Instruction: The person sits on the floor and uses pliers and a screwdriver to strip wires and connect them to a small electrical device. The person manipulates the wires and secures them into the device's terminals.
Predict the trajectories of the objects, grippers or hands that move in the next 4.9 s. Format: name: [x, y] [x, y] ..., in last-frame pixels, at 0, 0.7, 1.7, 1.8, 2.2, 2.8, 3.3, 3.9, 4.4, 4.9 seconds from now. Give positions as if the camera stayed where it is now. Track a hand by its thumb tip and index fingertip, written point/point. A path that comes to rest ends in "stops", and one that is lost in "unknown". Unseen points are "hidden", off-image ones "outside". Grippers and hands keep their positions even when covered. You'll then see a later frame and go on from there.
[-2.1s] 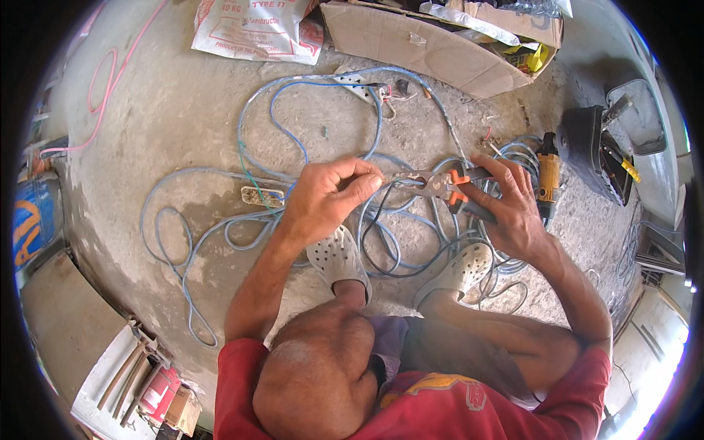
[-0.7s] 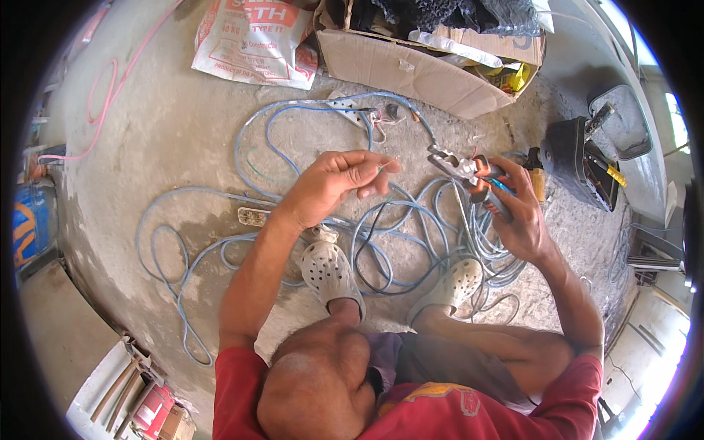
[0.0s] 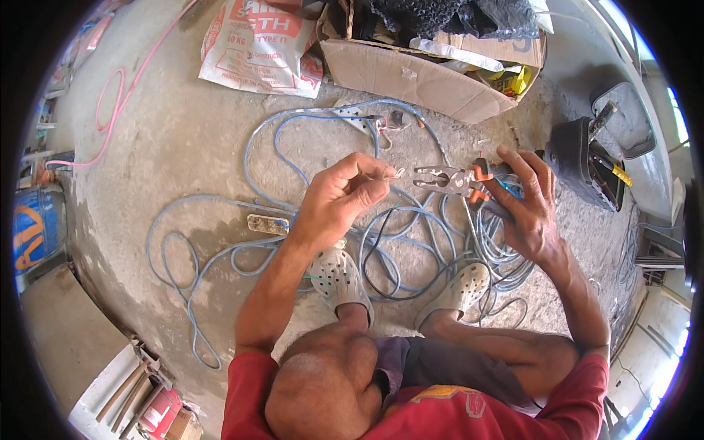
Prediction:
orange and grey handled pliers: [462, 181] [446, 197] [447, 203] [446, 203] [436, 236] [435, 205] [437, 210] [433, 235] [449, 202] [443, 203]
thin green wire: [293, 235] [325, 292] [276, 244] [271, 243] [273, 228] [277, 247] [276, 249] [267, 228] [265, 244] [270, 236]
left hand: [384, 184]/[386, 178] [382, 195]/[388, 207] [389, 207]/[382, 210] [390, 202]/[388, 200] [368, 199]/[365, 205] [374, 197]/[377, 202] [379, 206]/[378, 203] [371, 205]/[375, 193] [375, 197]/[380, 189] [382, 200]/[382, 195]
right hand: [500, 207]/[489, 181] [495, 206]/[475, 186] [497, 220]/[479, 198] [489, 228]/[471, 206] [488, 294]/[446, 271] [468, 231]/[452, 201] [468, 237]/[461, 214] [492, 293]/[447, 276] [488, 229]/[468, 197] [489, 227]/[471, 203]

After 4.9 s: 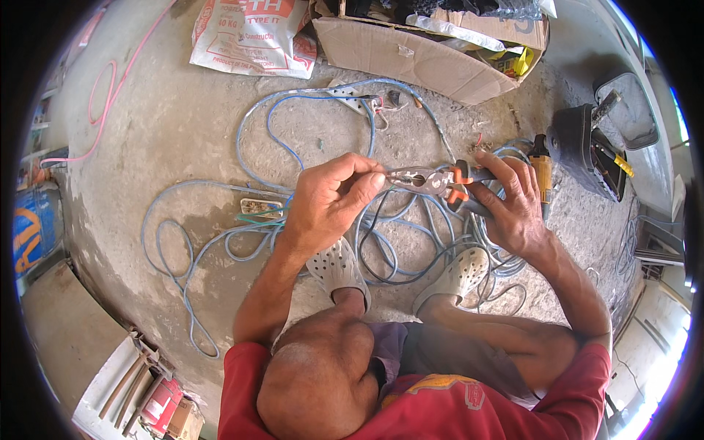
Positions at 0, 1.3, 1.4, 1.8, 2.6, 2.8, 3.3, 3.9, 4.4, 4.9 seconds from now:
orange and grey handled pliers: [443, 184] [439, 187] [439, 187] [439, 184] [442, 232] [443, 201] [437, 192] [437, 204] [436, 217] [435, 185]
thin green wire: [262, 218] [274, 226] [274, 229] [273, 226] [270, 183] [265, 225] [267, 233] [267, 219] [255, 276] [250, 307]
left hand: [379, 179]/[379, 174] [377, 173]/[377, 175] [377, 174]/[377, 175] [375, 182]/[377, 173] [379, 204]/[384, 194] [367, 186]/[371, 179] [378, 189]/[379, 182] [372, 189]/[381, 179] [287, 179]/[287, 170] [232, 216]/[243, 210]
right hand: [490, 211]/[473, 185] [475, 216]/[456, 187] [474, 213]/[457, 185] [473, 212]/[458, 185] [514, 264]/[468, 276] [485, 256]/[456, 219] [481, 217]/[457, 190] [477, 238]/[453, 212] [469, 265]/[445, 239] [464, 201]/[451, 189]

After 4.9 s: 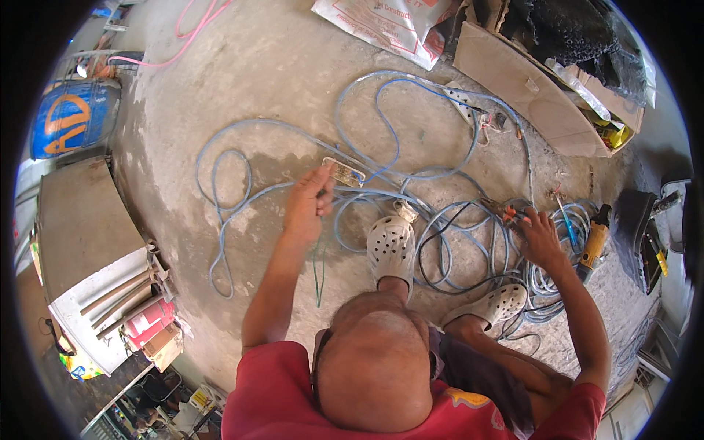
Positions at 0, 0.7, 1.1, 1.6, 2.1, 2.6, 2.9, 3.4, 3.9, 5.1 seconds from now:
thin green wire: [318, 264] [394, 256] [386, 255] [424, 194] [465, 231] [476, 243] stops
white socket block with brass terminals and blue lead: [344, 173] [344, 173] [344, 173] [344, 173] [346, 179] [405, 153] [436, 156] [469, 164] [470, 160] [467, 152]
blue-handled screwdriver: [568, 222] [568, 222] [568, 222] [568, 222] [568, 222] [568, 222] [568, 222] [555, 231] [554, 222] [523, 218]
left hand: [321, 169]/[332, 168] [413, 193]/[420, 197] [394, 207]/[398, 209] [435, 171]/[436, 161] [330, 185]/[339, 165] [393, 172]/[393, 155] [417, 159]/[437, 160] [453, 186]/[470, 168] [466, 194]/[471, 160] [469, 181]/[462, 147]
right hand: [526, 239]/[519, 222] [428, 201]/[423, 188] [473, 191]/[471, 180] [411, 206]/[401, 201] [460, 211]/[455, 197] [517, 231]/[516, 218] [510, 233]/[507, 223] [566, 241]/[567, 227] [551, 240]/[553, 227] [532, 250]/[531, 222]

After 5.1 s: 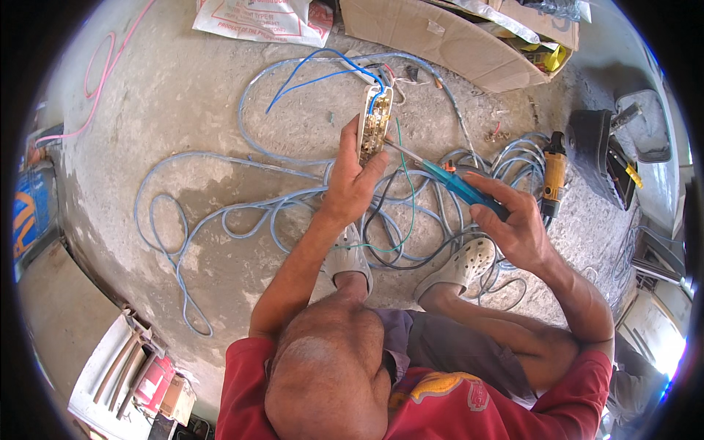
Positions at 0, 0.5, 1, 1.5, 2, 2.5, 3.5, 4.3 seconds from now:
white socket block with brass terminals and blue lead: [374, 123] [375, 121] [376, 121] [383, 131] [386, 137] [380, 136] [369, 129] [367, 126]
blue-handled screwdriver: [453, 183] [453, 182] [453, 183] [453, 194] [453, 198] [458, 169] [427, 123] [410, 112]
left hand: [387, 153]/[370, 118] [388, 151]/[370, 115] [390, 151]/[370, 116] [388, 160]/[377, 126] [392, 167]/[381, 133] [388, 162]/[376, 132] [376, 157]/[363, 127] [358, 139]/[359, 118]
right hand: [478, 210]/[469, 179] [477, 210]/[469, 181] [477, 210]/[470, 179] [484, 202]/[457, 196] [475, 208]/[451, 202] [499, 172]/[485, 161] [434, 119]/[451, 68] [446, 118]/[456, 55]

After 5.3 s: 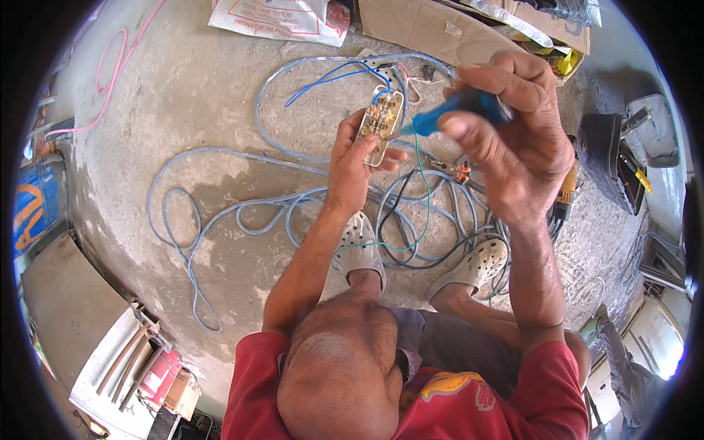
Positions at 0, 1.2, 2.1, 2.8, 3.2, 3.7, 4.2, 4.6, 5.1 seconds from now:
white socket block with brass terminals and blue lead: [378, 125] [370, 120] [349, 122] [382, 135] [381, 134] [369, 140] [350, 167] [351, 162] [349, 159]
blue-handled screwdriver: [438, 119] [446, 111] [489, 169] [496, 116] stops
left hand: [370, 136]/[370, 113] [360, 134]/[356, 110] [354, 162]/[352, 140] [375, 176]/[382, 160] [364, 169]/[363, 154] [348, 165]/[345, 156] [336, 170]/[338, 173] [336, 166]/[330, 168] [330, 178]/[330, 168]
right hand: [445, 133]/[471, 55] [453, 105]/[465, 40] [482, 128]/[484, 119] [401, 147]/[371, 121] [387, 148]/[380, 111] [368, 166]/[376, 121] [356, 187]/[354, 143] [355, 183]/[358, 142] [355, 181]/[359, 137]

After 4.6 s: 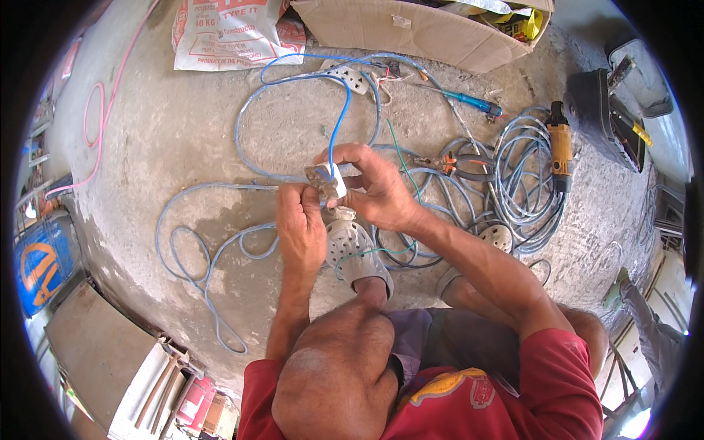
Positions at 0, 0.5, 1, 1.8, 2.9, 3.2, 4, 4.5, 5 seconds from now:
white socket block with brass terminals and blue lead: [326, 180] [324, 178] [321, 186] [320, 181] [323, 190] [325, 195] [324, 187] [322, 193] [316, 195]
left hand: [313, 188]/[310, 189] [311, 198]/[309, 189] [309, 197]/[307, 194] [307, 195]/[302, 191] [309, 202]/[302, 207] [313, 211]/[306, 214] [312, 201]/[306, 199] [312, 209]/[308, 204] [301, 203]/[302, 204]
right hand: [333, 200]/[326, 161] [333, 199]/[325, 157] [335, 200]/[320, 172] [332, 200]/[324, 162] [333, 212]/[327, 170] [335, 214]/[327, 174] [337, 203]/[330, 168] [335, 209]/[327, 174] [332, 211]/[323, 182]

